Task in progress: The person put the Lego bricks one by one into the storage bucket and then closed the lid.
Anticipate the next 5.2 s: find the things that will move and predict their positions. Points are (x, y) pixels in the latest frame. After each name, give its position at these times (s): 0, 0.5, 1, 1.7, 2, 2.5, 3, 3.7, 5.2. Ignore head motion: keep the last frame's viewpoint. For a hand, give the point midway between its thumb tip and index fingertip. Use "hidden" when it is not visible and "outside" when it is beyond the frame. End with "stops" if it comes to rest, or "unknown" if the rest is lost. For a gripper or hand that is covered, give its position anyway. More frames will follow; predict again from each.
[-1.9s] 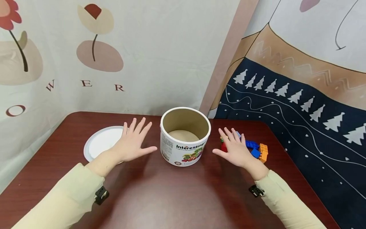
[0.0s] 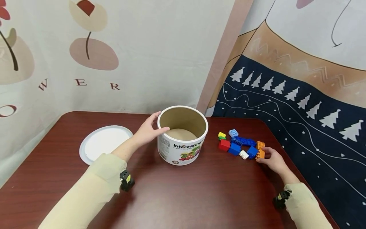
orange Lego brick: (260, 155) (264, 152) (258, 138) (234, 121) (216, 117) (197, 120) (178, 135) stops
right hand: (255, 155) (259, 151) (254, 136) (228, 117) (211, 114) (192, 117) (195, 113) (237, 124) (248, 148)

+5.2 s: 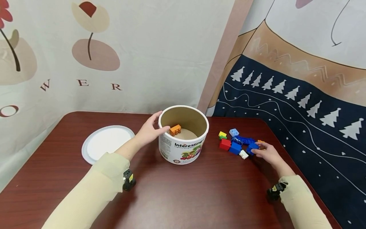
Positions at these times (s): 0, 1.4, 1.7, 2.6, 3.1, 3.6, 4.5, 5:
blue Lego brick: (252, 149) (212, 113) (202, 114) (180, 138) stops
right hand: (249, 147) (209, 111) (198, 112) (228, 111) (254, 128) (261, 141) (259, 145) (261, 138)

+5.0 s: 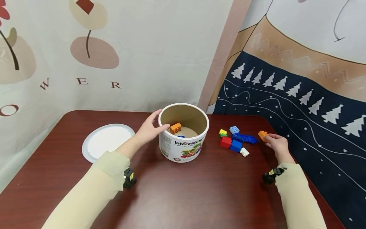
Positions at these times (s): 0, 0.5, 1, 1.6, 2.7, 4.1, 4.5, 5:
orange Lego brick: (263, 135) (252, 123) (232, 111) (210, 108) hidden hidden hidden hidden
small white Lego brick: (244, 152) (244, 152) (244, 152) hidden hidden (243, 151) (244, 151) (249, 145)
right hand: (262, 136) (251, 122) (230, 110) (208, 106) (205, 107) (240, 152) (240, 152) (246, 145)

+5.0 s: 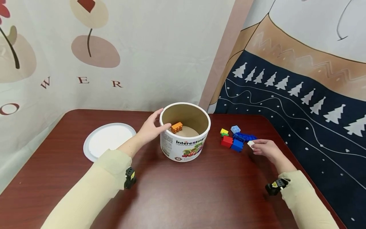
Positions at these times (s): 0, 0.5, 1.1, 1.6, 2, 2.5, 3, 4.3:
small white Lego brick: (251, 144) (247, 128) (222, 111) (201, 114) (186, 132) stops
right hand: (247, 144) (243, 127) (218, 110) (197, 113) (197, 110) (224, 115) (237, 135) (236, 140)

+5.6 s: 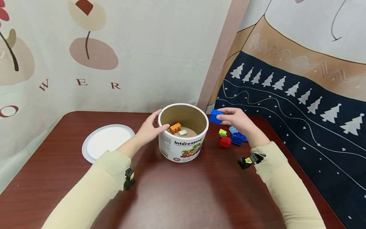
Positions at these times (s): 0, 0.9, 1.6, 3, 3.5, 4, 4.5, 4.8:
blue Lego brick: (216, 116) (191, 116) (191, 132) stops
red Lego brick: (225, 142) (225, 142) (225, 142) (225, 142) (224, 142) (225, 137) (224, 126) (221, 120)
right hand: (212, 113) (187, 113) (210, 110) (222, 140) (222, 142) (223, 136) (222, 124) (219, 118)

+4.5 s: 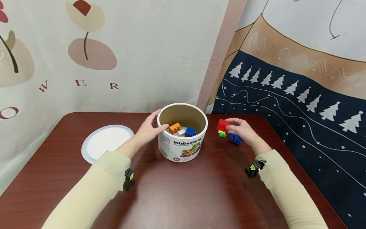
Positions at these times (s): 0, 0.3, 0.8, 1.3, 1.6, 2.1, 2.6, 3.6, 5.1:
red Lego brick: (223, 125) (220, 119) (210, 111) (200, 108) (193, 110) (189, 113) hidden hidden hidden
right hand: (221, 124) (218, 117) (208, 108) (197, 107) (190, 109) (187, 112) (198, 107) (238, 126) (234, 136)

